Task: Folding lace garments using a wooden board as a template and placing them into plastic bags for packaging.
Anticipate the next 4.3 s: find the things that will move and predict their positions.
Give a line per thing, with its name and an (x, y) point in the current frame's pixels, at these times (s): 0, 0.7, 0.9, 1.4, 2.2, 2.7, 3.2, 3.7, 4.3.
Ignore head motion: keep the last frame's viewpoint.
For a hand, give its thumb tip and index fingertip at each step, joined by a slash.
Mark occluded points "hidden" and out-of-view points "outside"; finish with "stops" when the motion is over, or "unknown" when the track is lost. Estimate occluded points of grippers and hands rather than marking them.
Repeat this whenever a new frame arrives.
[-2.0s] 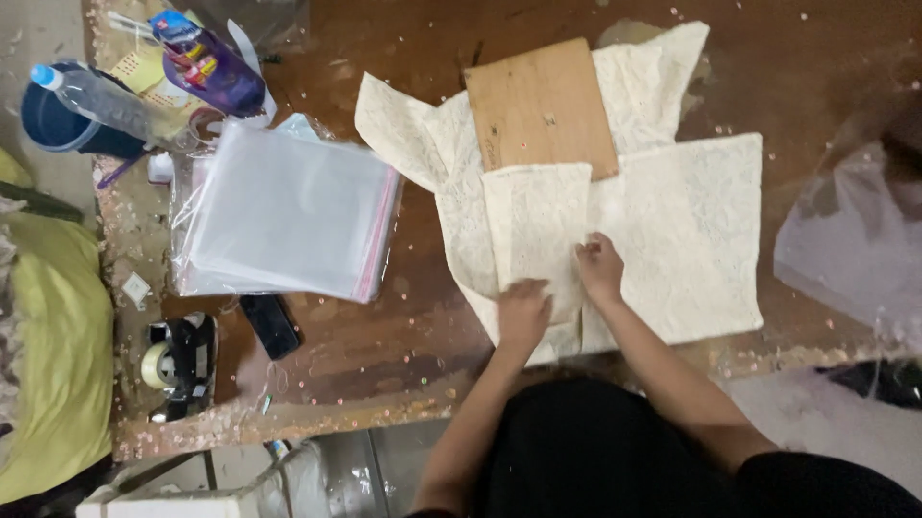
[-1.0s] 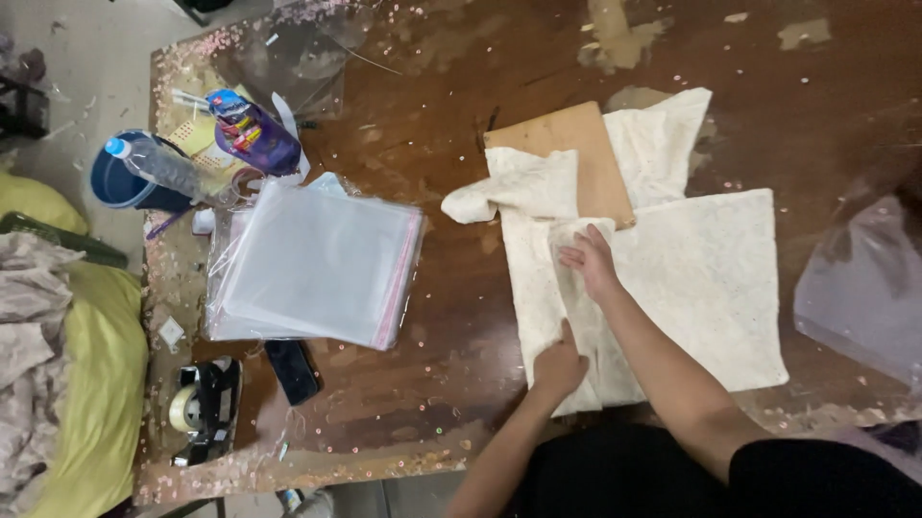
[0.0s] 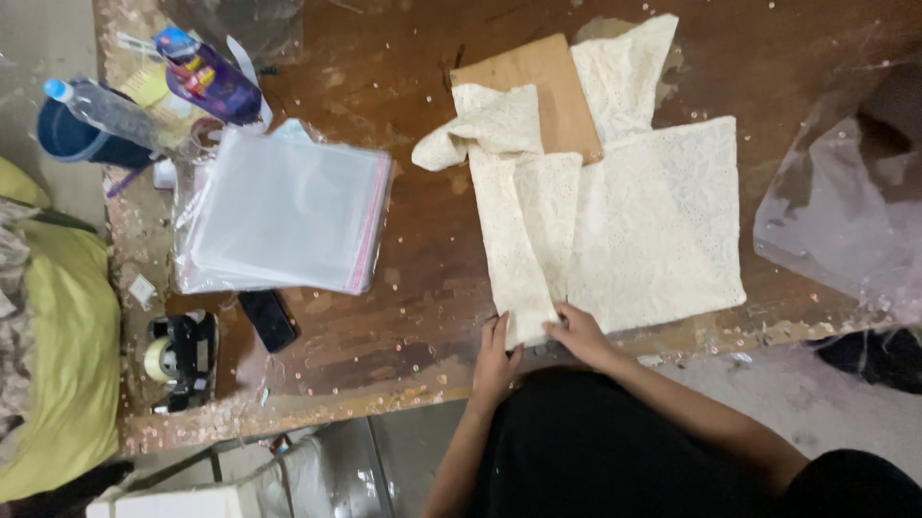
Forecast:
cream lace garment: (591, 209) (590, 204) (587, 200) (582, 179) (611, 203) (617, 199) (614, 204) (605, 205) (605, 203)
left hand: (520, 345)/(507, 313) (566, 323)/(568, 297) (567, 325)/(568, 298) (558, 315)/(561, 292) (579, 330)/(576, 303) (581, 332)/(575, 305) (579, 335)/(576, 308) (580, 349)/(572, 304) (583, 355)/(574, 306)
right hand: (539, 326)/(545, 322) (559, 274)/(559, 267) (505, 170)/(499, 160) (425, 146)/(418, 151) (703, 153)/(714, 137) (745, 137)/(751, 126) (780, 116)/(780, 101) (667, 152)/(686, 132) (642, 196)/(640, 165)

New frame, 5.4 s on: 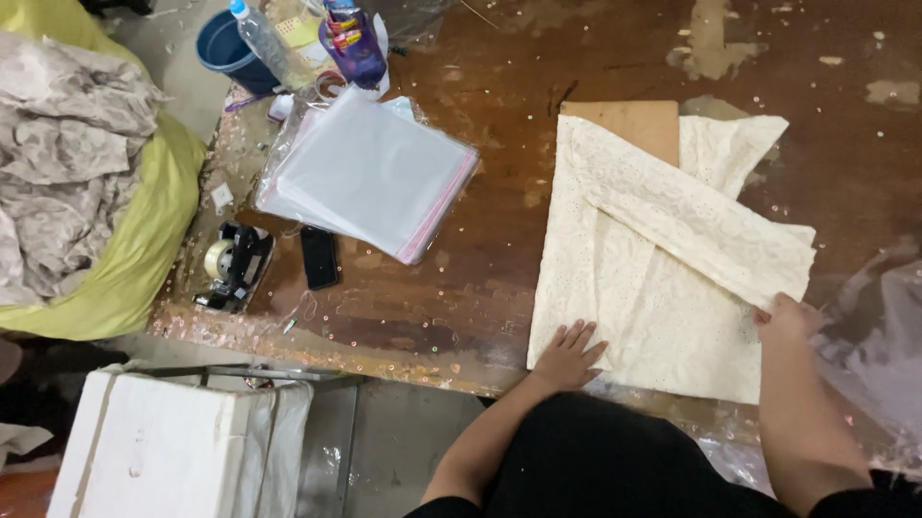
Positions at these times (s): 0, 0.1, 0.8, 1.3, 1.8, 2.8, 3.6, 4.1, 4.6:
cream lace garment: (663, 259) (662, 260) (649, 276) (664, 260) (668, 258) (640, 238) (618, 228) (607, 235) (613, 249)
left hand: (601, 372)/(606, 343) (600, 373)/(606, 343) (570, 368)/(575, 355) (602, 345)/(599, 335) (774, 335)/(804, 334) (609, 312)/(624, 295) (619, 342)/(610, 332) (606, 358)/(605, 331) (598, 359)/(605, 341)
right hand: (782, 322)/(785, 308) (756, 320)/(768, 326) (618, 367)/(615, 345) (625, 344)/(623, 329) (808, 251)/(827, 255) (624, 226)/(621, 230) (588, 193)/(596, 170) (616, 361)/(629, 334) (625, 380)/(621, 359)

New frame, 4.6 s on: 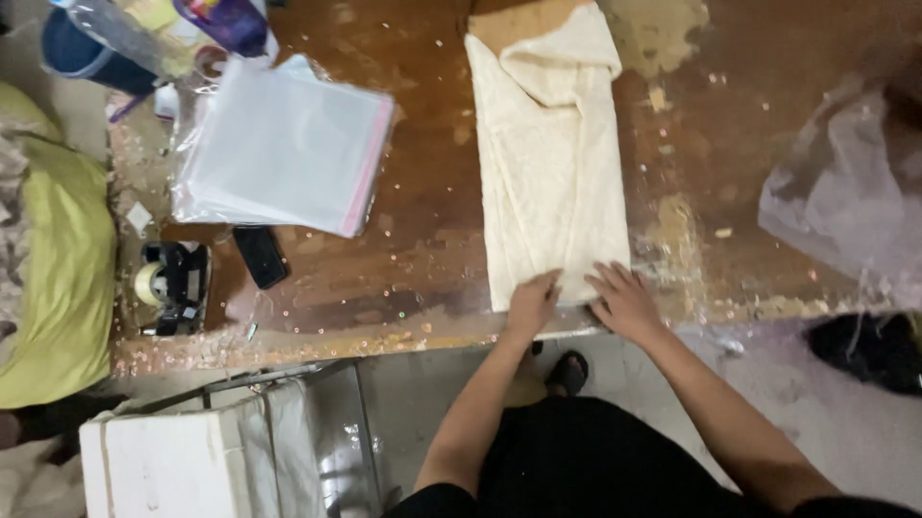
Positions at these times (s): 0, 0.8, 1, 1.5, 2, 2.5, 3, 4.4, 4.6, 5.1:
cream lace garment: (552, 173) (546, 154) (536, 141) (540, 159) (539, 149) (552, 146) (553, 165) (541, 93) (533, 82) (520, 86)
left hand: (560, 290)/(564, 270) (542, 277)/(553, 258) (526, 257)/(536, 250) (431, 171)/(426, 184) (439, 131)/(425, 131) (643, 132)/(638, 97) (564, 130)/(564, 112) (477, 109)/(475, 112) (467, 86)/(452, 96) (460, 95)/(446, 86)
right hand: (593, 302)/(586, 282) (614, 44)/(612, 45) (535, 73)/(530, 87) (544, 139)/(545, 130) (524, 149)/(528, 125) (551, 135)/(563, 123) (531, 168)/(540, 147) (590, 95)/(597, 103) (576, 61)/(590, 69) (581, 77)/(585, 66)

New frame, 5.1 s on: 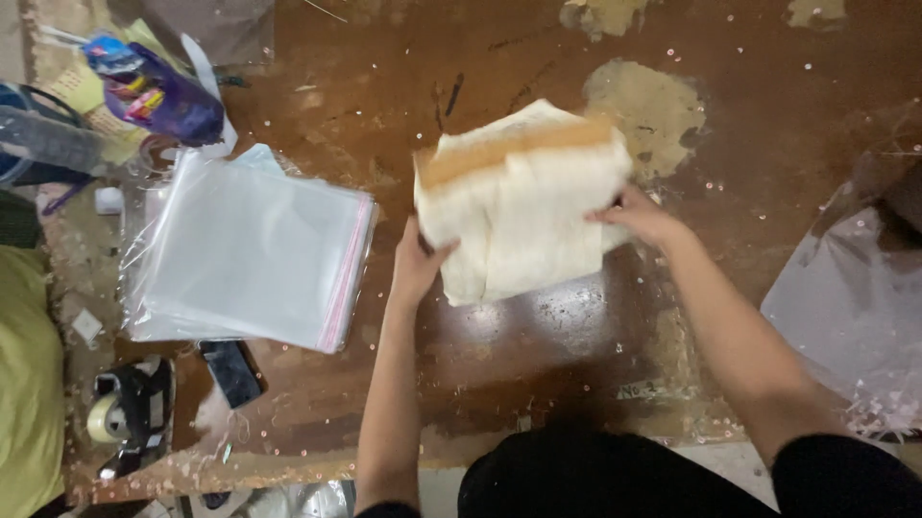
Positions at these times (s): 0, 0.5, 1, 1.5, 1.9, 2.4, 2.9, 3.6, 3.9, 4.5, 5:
cream lace garment: (521, 223) (542, 317) (538, 308) (540, 318) (536, 315) (546, 322) (548, 311) (536, 315) (537, 319) (535, 346) (519, 316)
wooden folding board: (516, 151) (574, 389) (574, 374) (572, 376) (565, 381) (575, 383) (733, 420) (703, 205) stops
left hand: (457, 240)/(440, 223) (484, 384)/(474, 362) (494, 379)/(479, 367) (502, 387)/(491, 366) (491, 373)/(471, 366) (535, 307)/(525, 274) (538, 316)/(528, 276) (500, 362)/(461, 349) (500, 355)/(458, 347) (514, 372)/(475, 340) (476, 354)/(479, 347)
right hand: (588, 215)/(591, 194) (589, 313)/(581, 284) (615, 334)/(625, 317) (613, 325)/(610, 315) (612, 331)/(621, 321) (572, 401)/(574, 402) (807, 486)/(801, 490) (569, 314)/(566, 308) (584, 301)/(592, 294) (550, 362)/(562, 318) (504, 323)/(526, 309)

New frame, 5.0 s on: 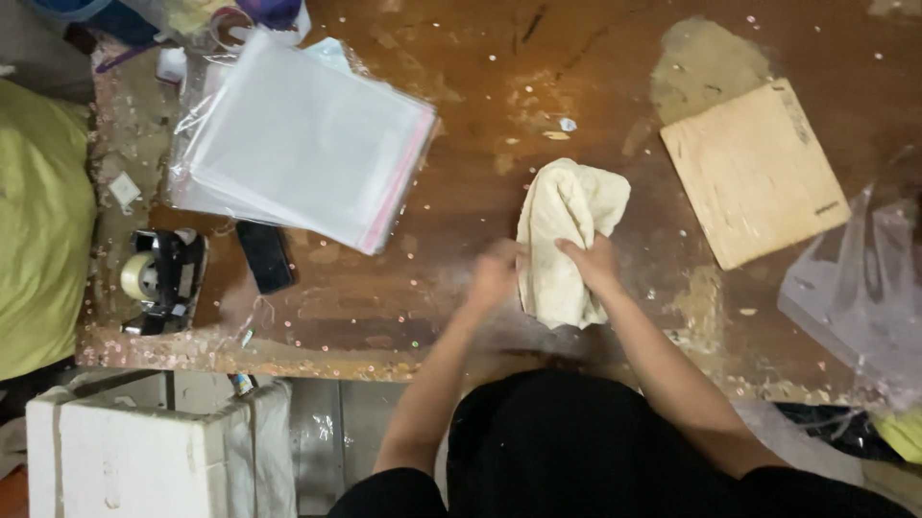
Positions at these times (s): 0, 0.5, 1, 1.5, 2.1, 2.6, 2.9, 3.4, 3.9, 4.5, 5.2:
cream lace garment: (568, 237) (529, 219) (597, 272) (691, 333) (621, 281) (606, 263) (589, 250) (595, 259) (603, 270) (611, 256) (615, 241)
clear plastic bag: hidden (306, 133) (460, 228) (527, 227) (602, 229) (604, 237) (606, 254) (592, 252) (600, 262) (612, 254) (614, 239)
left hand: (525, 260)/(529, 255) (380, 202)/(375, 205) (547, 279)/(545, 269) (605, 281)/(618, 259) (681, 337)/(687, 323) (576, 273)/(560, 261) (580, 308)/(572, 305) (571, 260)/(558, 224) (577, 259)/(566, 227) (667, 291)/(626, 255) (586, 335)/(576, 297)
right hand: (554, 239)/(573, 235) (513, 225)/(537, 221) (585, 281)/(613, 277) (676, 345)/(700, 339) (628, 319)/(640, 317) (595, 279)/(612, 271) (594, 266)/(615, 239) (594, 242)/(623, 207) (558, 349)/(549, 320) (672, 317)/(661, 300) (637, 328)/(640, 314)

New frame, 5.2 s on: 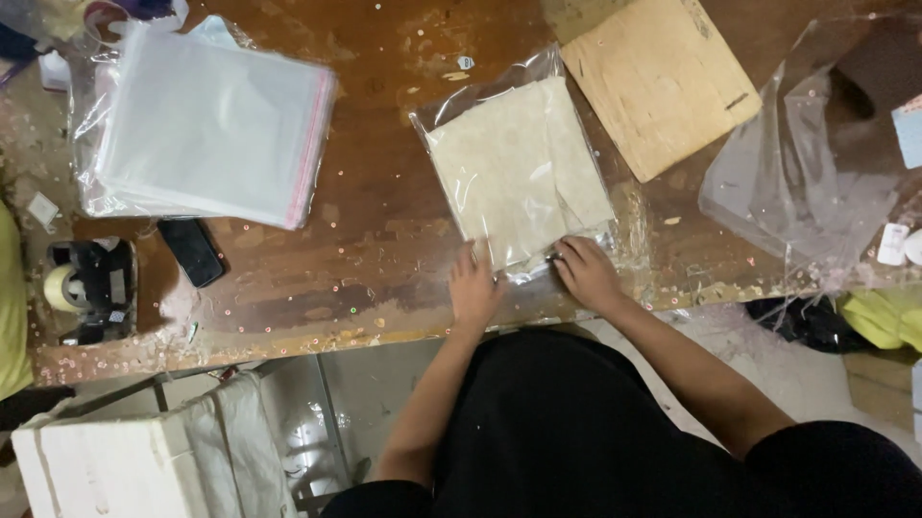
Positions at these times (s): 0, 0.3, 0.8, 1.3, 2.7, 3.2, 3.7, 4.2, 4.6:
cream lace garment: (519, 173) (515, 170) (519, 162) (506, 138) (495, 158) (495, 183) (525, 132) (505, 161) (498, 143)
clear plastic bag: (516, 170) (512, 166) (516, 159) (511, 149) (497, 171) (495, 186) (526, 132) (505, 163) (499, 154)
left hand: (503, 271)/(486, 235) (530, 250)/(530, 221) (527, 247)/(537, 221) (508, 266)/(498, 223) (426, 272)/(435, 257) (433, 247)/(425, 247) (534, 238)/(540, 213) (499, 178)/(497, 147) (499, 167)/(497, 135)
right hand: (556, 256)/(557, 242) (552, 244)/(555, 218) (527, 253)/(529, 236) (537, 226)/(548, 191) (605, 256)/(608, 255) (575, 234)/(575, 233) (504, 259)/(510, 242) (511, 180)/(512, 149) (507, 170)/(507, 140)

